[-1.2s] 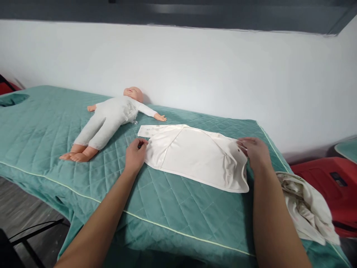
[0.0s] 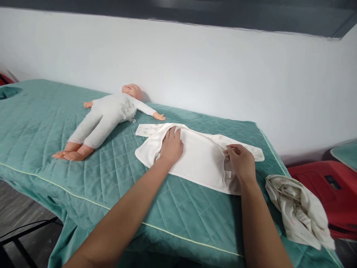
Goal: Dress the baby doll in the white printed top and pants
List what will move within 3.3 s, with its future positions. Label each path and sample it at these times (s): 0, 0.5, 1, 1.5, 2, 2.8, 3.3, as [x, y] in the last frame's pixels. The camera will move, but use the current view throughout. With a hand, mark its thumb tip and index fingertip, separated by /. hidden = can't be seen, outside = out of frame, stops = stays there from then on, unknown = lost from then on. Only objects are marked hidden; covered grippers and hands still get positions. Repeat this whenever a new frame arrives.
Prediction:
left hand: [179, 140]/[180, 129] [180, 142]/[181, 128] [181, 142]/[183, 131] [183, 134]/[183, 125] [186, 133]/[182, 123] [190, 140]/[188, 134] [194, 143]/[193, 136]
right hand: [228, 148]/[226, 147] [246, 154]/[244, 152] [204, 149]/[210, 140] [205, 141]/[218, 129] [205, 141]/[221, 129] [206, 141]/[210, 132] [197, 144]/[197, 138]

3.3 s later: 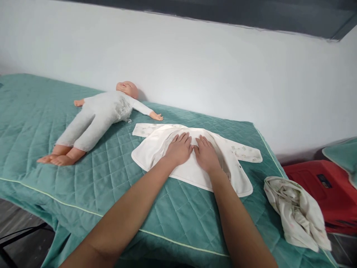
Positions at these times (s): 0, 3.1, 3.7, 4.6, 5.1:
baby doll: [103, 109] [185, 141] [194, 145] [205, 152] [208, 152]
white printed baby top: [193, 158] [193, 158] [193, 158] [181, 156] [177, 155]
left hand: [193, 145]/[191, 137] [176, 134]/[182, 128] [173, 134]/[175, 139] [161, 130]/[163, 131] [154, 126]/[155, 127]

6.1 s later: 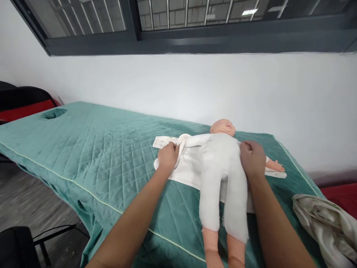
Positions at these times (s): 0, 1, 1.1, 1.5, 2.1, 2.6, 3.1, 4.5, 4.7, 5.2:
baby doll: [223, 160] [208, 159] [208, 160] [205, 163] [206, 162] [207, 160] [204, 157] [199, 158] [197, 158] [203, 162]
white printed baby top: [192, 164] [229, 178] [229, 179] [202, 146] [201, 158] [200, 154] [201, 144] [232, 166] [237, 169] [214, 158]
left hand: [178, 145]/[175, 147] [205, 132]/[204, 132] [207, 133]/[207, 133] [224, 156]/[221, 155] [197, 174]/[193, 178] [218, 137]/[219, 139] [244, 155]/[248, 156] [236, 157]/[237, 158] [237, 158]/[236, 157] [224, 137]/[223, 140]
right hand: [241, 142]/[239, 139] [224, 146]/[226, 140] [222, 147]/[223, 140] [223, 147]/[224, 140] [222, 147]/[224, 140] [222, 147]/[223, 140] [222, 152]/[216, 143] unknown

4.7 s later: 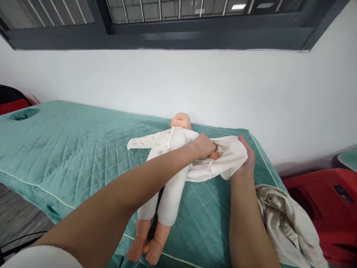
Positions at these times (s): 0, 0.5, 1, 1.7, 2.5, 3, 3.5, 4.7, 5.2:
baby doll: [171, 155] [173, 158] [173, 158] [173, 158] [173, 158] [173, 158] [173, 158] [177, 160] [177, 150]
white printed baby top: [204, 164] [181, 154] [174, 156] [174, 152] [175, 152] [175, 152] [174, 153] [179, 153] [179, 144]
left hand: [210, 153]/[210, 152] [194, 133]/[194, 136] [188, 133]/[196, 132] [157, 145]/[162, 144] [154, 176]/[157, 170] [147, 175]/[147, 176] [141, 175]/[142, 176] [164, 137]/[171, 138] [166, 132]/[172, 132]
right hand: [238, 134]/[232, 137] [190, 151]/[188, 138] [189, 153]/[183, 142] [192, 147]/[191, 141] [189, 182]/[195, 177] [195, 180]/[199, 177] [200, 186]/[206, 178] [196, 146]/[190, 144] [198, 139]/[190, 136]

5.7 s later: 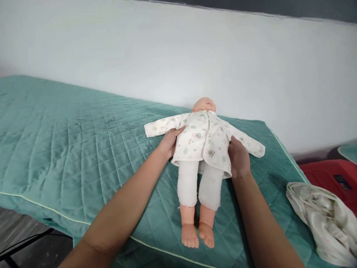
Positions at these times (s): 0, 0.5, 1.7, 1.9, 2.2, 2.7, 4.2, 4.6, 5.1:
white printed baby top: [203, 139] [209, 142] [207, 133] hidden hidden hidden hidden hidden hidden
white printed baby pants: [325, 220] [325, 220] [325, 220] [325, 220] [325, 220] [325, 220] [179, 163] [185, 143] [182, 166]
left hand: [187, 127]/[192, 126] [183, 129]/[182, 131] [195, 138]/[192, 141] [164, 130]/[161, 133] [141, 139]/[139, 143] [150, 145]/[154, 145] [187, 214]/[186, 159] [124, 147]/[90, 40] unknown
right hand: [231, 135]/[218, 132] [229, 143]/[232, 140] [219, 155]/[221, 155] [234, 150]/[236, 151] [258, 159]/[262, 166] [276, 188]/[283, 188] outside/[205, 216] unknown

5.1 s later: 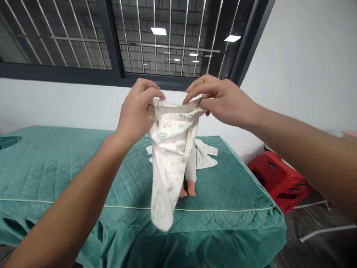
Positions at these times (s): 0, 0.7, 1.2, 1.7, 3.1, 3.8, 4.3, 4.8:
white printed baby pants: [172, 149] [168, 152] [170, 155] [174, 160] [181, 164] [183, 165] [183, 165] [177, 164]
left hand: [150, 106]/[164, 101] [159, 128]/[166, 124] [174, 130]/[173, 128] [182, 139]/[185, 139] [186, 149]/[188, 145] [182, 150]/[188, 147] [182, 153]/[187, 150] [183, 145]/[186, 145]
right hand: [193, 104]/[185, 105] [184, 145]/[182, 146] [183, 106]/[189, 122] [183, 121]/[180, 128] [187, 136]/[194, 139] [192, 129]/[187, 138] [185, 138]/[178, 140] unknown

